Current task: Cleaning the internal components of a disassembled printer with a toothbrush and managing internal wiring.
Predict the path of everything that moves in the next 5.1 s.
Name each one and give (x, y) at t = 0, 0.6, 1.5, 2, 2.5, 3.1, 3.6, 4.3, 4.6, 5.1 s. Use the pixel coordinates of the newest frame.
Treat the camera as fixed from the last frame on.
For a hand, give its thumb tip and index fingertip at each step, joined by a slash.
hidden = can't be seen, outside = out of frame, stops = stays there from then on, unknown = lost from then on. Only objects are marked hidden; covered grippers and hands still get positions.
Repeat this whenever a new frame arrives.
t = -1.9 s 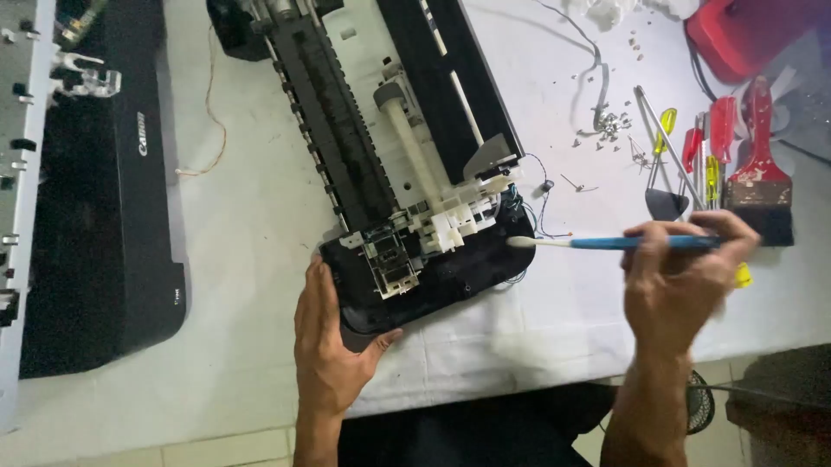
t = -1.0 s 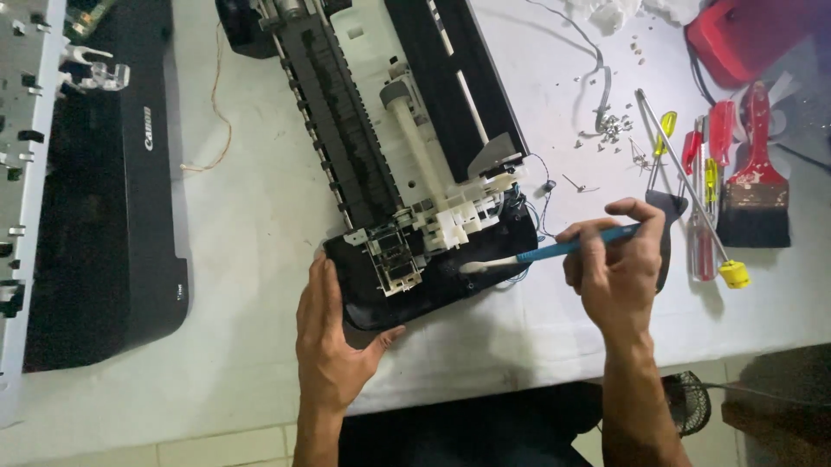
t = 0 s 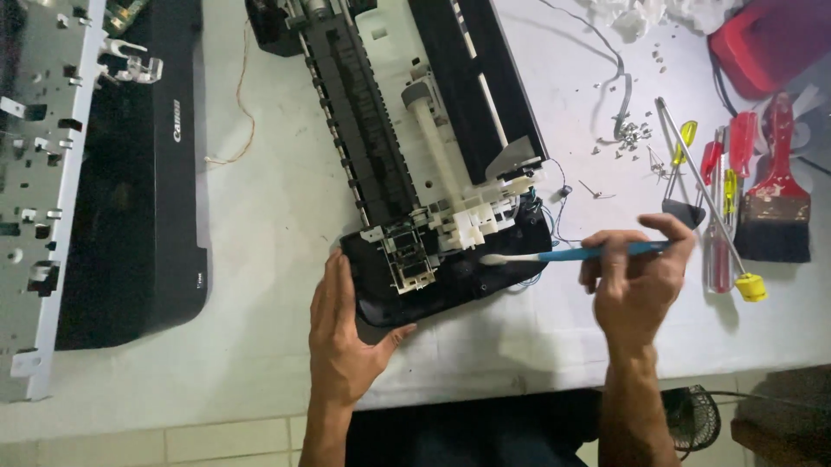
blue and white toothbrush: (576, 254) (561, 256) (609, 257) (669, 263) (617, 266) (659, 281) (716, 277) (608, 272) (643, 280) (600, 267)
right hand: (615, 230)/(634, 227) (594, 241)/(620, 241) (648, 244)/(675, 250) (726, 262)/(758, 274) (661, 265)/(683, 280) (710, 293)/(745, 329) (797, 287)/(814, 302) (660, 257)/(689, 262) (701, 262)/(735, 254) (632, 247)/(671, 245)

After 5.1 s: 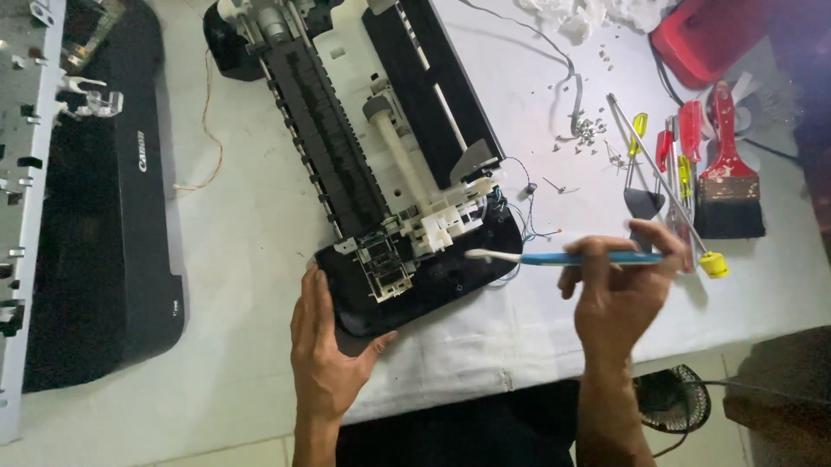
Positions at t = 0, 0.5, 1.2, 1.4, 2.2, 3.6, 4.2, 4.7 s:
blue and white toothbrush: (565, 258) (599, 272) (547, 259) (546, 256) (550, 278) (563, 284) (584, 296) (567, 261)
right hand: (592, 236)/(627, 231) (643, 259)/(665, 272) (584, 231)/(601, 233) (581, 219)/(597, 219) (573, 264)/(601, 270) (588, 276)/(606, 291) (623, 298)/(653, 308) (588, 258)/(596, 276)

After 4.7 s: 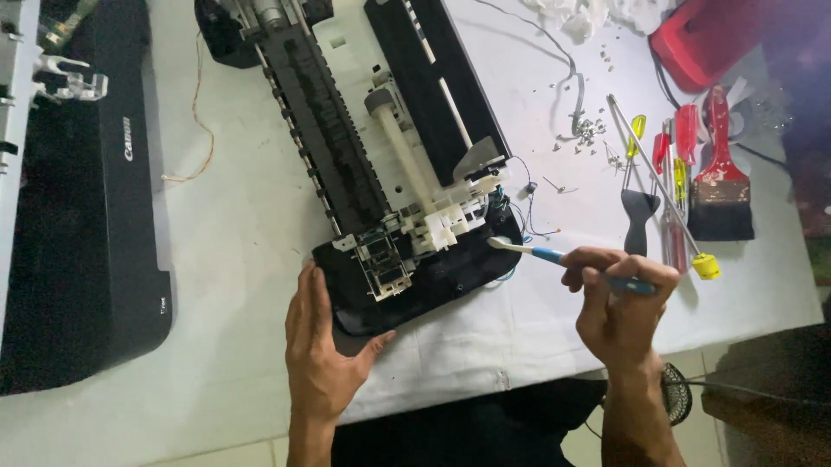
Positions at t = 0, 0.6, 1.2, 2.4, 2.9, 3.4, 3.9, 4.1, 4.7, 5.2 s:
blue and white toothbrush: (569, 262) (568, 240) (646, 274) (607, 274) (574, 267) (606, 267) (570, 283) (584, 275) (477, 335) (464, 324)
right hand: (590, 260)/(597, 278) (592, 237)/(614, 249) (688, 283)/(718, 315) (639, 274)/(661, 304) (603, 261)/(622, 277) (654, 257)/(668, 272) (620, 260)/(630, 272) (630, 264)/(650, 277) (506, 357)/(519, 370) (503, 331)/(511, 332)

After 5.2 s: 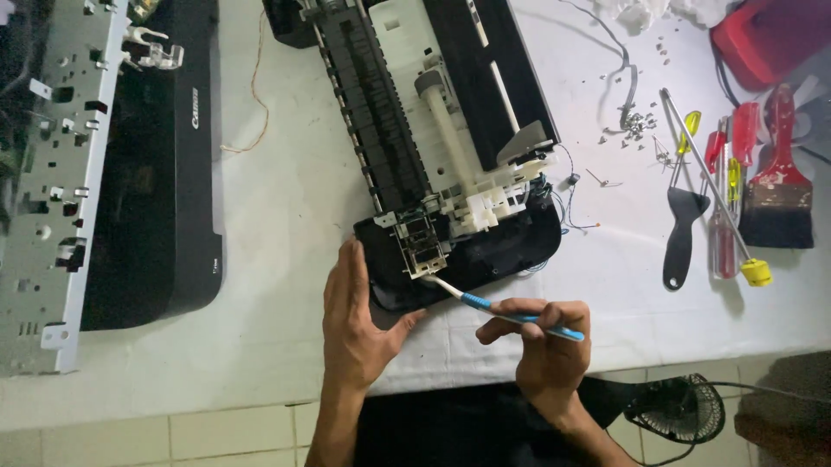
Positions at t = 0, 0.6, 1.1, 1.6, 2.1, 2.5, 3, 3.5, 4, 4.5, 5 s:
blue and white toothbrush: (499, 307) (506, 317) (499, 333) (487, 292) (572, 288) (492, 320) (507, 328) (584, 320) (512, 363) (549, 378) (626, 311)
right hand: (538, 317)/(546, 319) (556, 326)/(557, 323) (533, 350)/(536, 339) (532, 279)/(540, 279) (619, 260)/(634, 270) (516, 305)/(524, 319) (553, 332)/(557, 324) (657, 340)/(669, 324) (520, 401)/(525, 409) (571, 411)/(576, 438) (686, 335)/(687, 330)

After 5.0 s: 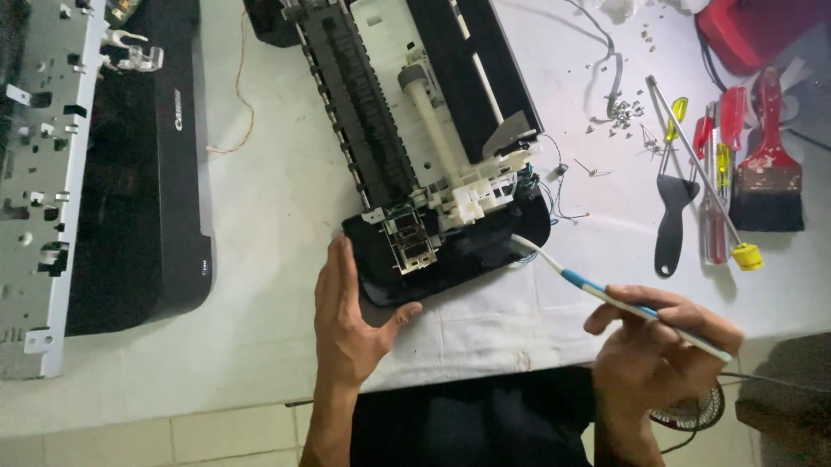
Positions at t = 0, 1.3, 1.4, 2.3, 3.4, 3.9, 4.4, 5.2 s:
blue and white toothbrush: (610, 298) (537, 275) (567, 261) (534, 266) (559, 285) (556, 259) (626, 295) (618, 286)
disassembled printer base with rollers: (410, 130) (395, 125) (395, 125) (396, 124) (398, 124) (397, 124) (390, 125) (389, 128)
left hand: (420, 306)/(344, 240) (457, 275)/(445, 262) (457, 274)/(444, 262) (457, 268)/(442, 268) (460, 269)/(443, 266) (462, 271)/(444, 266) (483, 242)/(471, 251) (480, 246)/(472, 262)
right hand: (668, 320)/(671, 315) (563, 289)/(582, 288) (604, 267)/(619, 267) (560, 255)/(569, 268) (598, 269)/(600, 274) (590, 254)/(593, 257) (679, 285)/(685, 288) (671, 281)/(673, 282)

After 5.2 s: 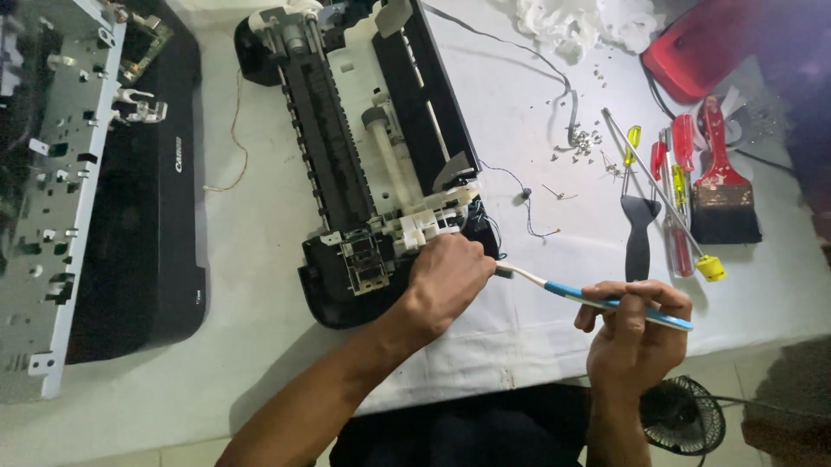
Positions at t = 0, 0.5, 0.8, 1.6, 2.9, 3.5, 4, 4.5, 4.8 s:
blue and white toothbrush: (587, 298) (586, 295) (591, 280) (517, 274) (525, 286) (599, 270) (595, 276) (648, 280) (535, 270)
left hand: (464, 268)/(457, 284) (465, 281)/(465, 291) (468, 287)/(473, 297) (248, 306)/(235, 310) (332, 292)/(296, 268) stops
right hand: (634, 292)/(635, 292) (630, 290)/(631, 288) (640, 289)/(637, 280) (551, 270)/(546, 267) (543, 296)/(542, 291) (638, 266)/(643, 273) (629, 278)/(633, 282) (699, 277)/(698, 277) (551, 278)/(549, 272)

